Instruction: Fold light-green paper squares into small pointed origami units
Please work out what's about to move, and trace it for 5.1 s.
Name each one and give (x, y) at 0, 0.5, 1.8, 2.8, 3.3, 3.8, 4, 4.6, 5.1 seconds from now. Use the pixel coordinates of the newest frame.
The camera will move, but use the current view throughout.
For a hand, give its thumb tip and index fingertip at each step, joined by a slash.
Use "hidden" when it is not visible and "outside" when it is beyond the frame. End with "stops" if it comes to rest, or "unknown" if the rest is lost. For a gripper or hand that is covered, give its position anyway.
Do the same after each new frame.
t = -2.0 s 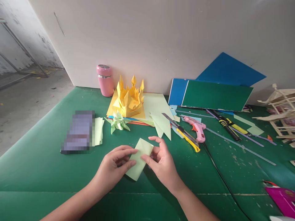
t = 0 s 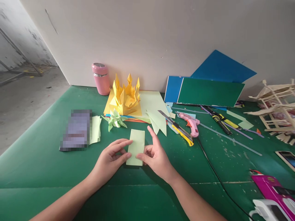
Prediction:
light-green folded paper square: (136, 148) (135, 149) (132, 151) (133, 151) (135, 153) (129, 151) (132, 149) (132, 146) (133, 147)
left hand: (131, 152)/(134, 144) (131, 154)/(134, 144) (127, 155)/(132, 148) (127, 155)/(131, 147) (127, 155)/(134, 148) (127, 153)/(130, 137) (125, 150)/(131, 141) (114, 151)/(125, 155) (130, 156)/(132, 158)
right hand: (136, 154)/(148, 127) (133, 157)/(145, 128) (145, 152)/(133, 156) (147, 159)/(136, 167) (145, 144)/(141, 131) (143, 148)/(136, 145) (147, 146)/(140, 150) (150, 150)/(143, 156) (141, 152)/(139, 157)

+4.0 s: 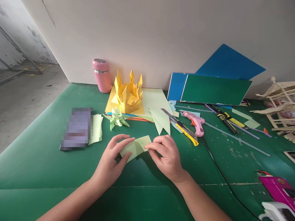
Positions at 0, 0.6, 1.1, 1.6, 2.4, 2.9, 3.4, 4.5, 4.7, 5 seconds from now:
left hand: (127, 150)/(134, 140) (116, 150)/(128, 154) (133, 156)/(135, 158) (128, 149)/(133, 148) (131, 154)/(132, 159) (129, 149)/(129, 153) stops
right hand: (151, 145)/(144, 150) (154, 149)/(147, 156) (145, 152)/(142, 157) (146, 148)/(142, 151) (143, 152)/(143, 157) (146, 148)/(145, 149) (146, 149)/(145, 154) (146, 148)/(143, 154) (146, 149)/(145, 154) (146, 147)/(146, 156)

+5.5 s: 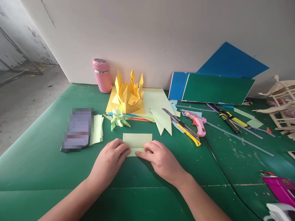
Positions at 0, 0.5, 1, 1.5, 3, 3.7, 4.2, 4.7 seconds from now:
left hand: (128, 148)/(129, 153) (131, 155)/(137, 156) (130, 161)/(135, 165) (131, 159)/(137, 162) (130, 153)/(136, 157) (128, 152)/(135, 156) (126, 151)/(132, 154) (129, 151)/(135, 150)
right hand: (144, 153)/(134, 154) (141, 152)/(136, 155) (144, 151)/(136, 155) (151, 149)/(147, 159) (142, 148)/(137, 132) (144, 147)/(133, 144) (144, 148)/(134, 146) (143, 149)/(133, 147)

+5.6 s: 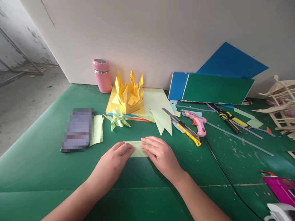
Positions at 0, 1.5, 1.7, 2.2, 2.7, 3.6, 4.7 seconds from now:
light-green folded paper square: (137, 149) (138, 149) (138, 149) (139, 149) (138, 152) (137, 157) (135, 157)
left hand: (127, 153)/(136, 152) (126, 157)/(141, 150) (125, 157)/(142, 149) (124, 157)/(140, 150) (127, 149)/(131, 139) (123, 143)/(124, 146) (134, 154)/(139, 147)
right hand: (143, 148)/(138, 146) (155, 144)/(139, 138) (151, 146)/(135, 142) (160, 140)/(147, 139) (145, 149)/(141, 142) (142, 152)/(143, 159) (134, 156)/(137, 166)

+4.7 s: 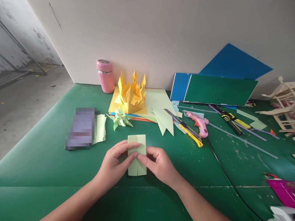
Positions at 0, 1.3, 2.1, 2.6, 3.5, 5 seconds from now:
light-green folded paper square: (137, 155) (142, 165) (139, 157) (141, 150) (142, 147) (138, 156)
left hand: (136, 152)/(141, 146) (140, 176)/(149, 146) (139, 159)/(143, 139) (142, 161)/(147, 150) (138, 157)/(133, 164) (139, 151)/(138, 155)
right hand: (137, 154)/(139, 164) (154, 138)/(155, 160) (140, 158)/(132, 158) (141, 152)/(135, 154) (143, 150)/(142, 158) (140, 152)/(141, 150)

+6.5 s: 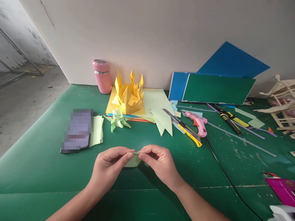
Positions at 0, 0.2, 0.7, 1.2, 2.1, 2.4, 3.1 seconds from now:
light-green folded paper square: (134, 160) (133, 160) (132, 163) (130, 159) (136, 154) (137, 152) (136, 147)
left hand: (132, 154)/(134, 156) (131, 155)/(133, 156) (131, 153)/(131, 156) (131, 150)/(129, 155) (140, 164)/(135, 146) (135, 159)/(131, 152) (132, 154)/(125, 153)
right hand: (138, 154)/(138, 157) (138, 154)/(137, 156) (138, 154)/(138, 160) (133, 159)/(140, 166) (137, 153)/(144, 159) (138, 152)/(144, 158) (138, 150)/(143, 144)

